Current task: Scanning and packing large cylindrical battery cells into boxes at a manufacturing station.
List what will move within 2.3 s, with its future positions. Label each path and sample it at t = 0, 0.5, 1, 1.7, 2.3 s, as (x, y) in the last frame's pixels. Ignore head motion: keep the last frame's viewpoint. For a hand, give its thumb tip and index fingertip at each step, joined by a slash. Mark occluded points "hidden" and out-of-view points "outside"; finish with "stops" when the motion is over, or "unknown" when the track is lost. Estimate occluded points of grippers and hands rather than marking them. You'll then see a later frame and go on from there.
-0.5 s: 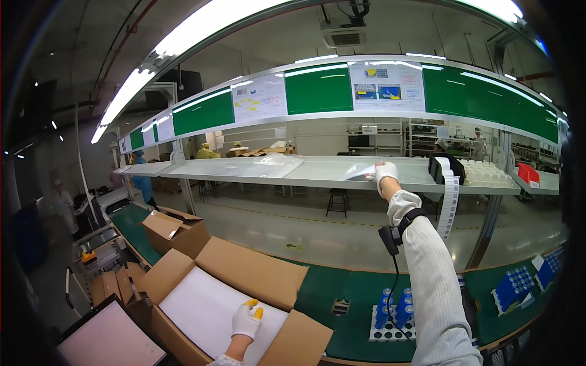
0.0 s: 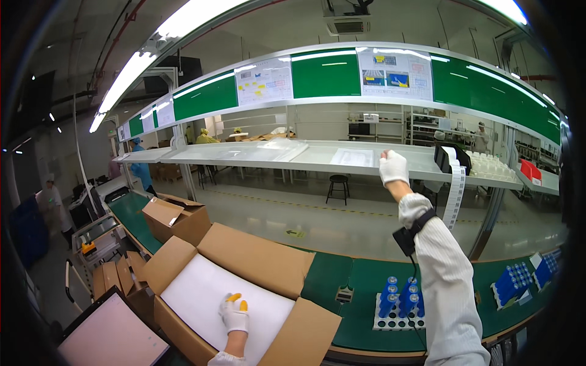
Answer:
white foam sheet: (225, 307) (226, 308) (220, 307) (309, 137) (316, 137)
left hand: (241, 301)/(234, 294) (218, 327)/(204, 319) (186, 313)/(193, 306) (316, 303)/(313, 290) (311, 304)/(309, 296)
right hand: (381, 158)/(384, 161) (346, 361)/(344, 358) (320, 348)/(317, 345) (366, 151)/(366, 155) (379, 140)/(379, 137)

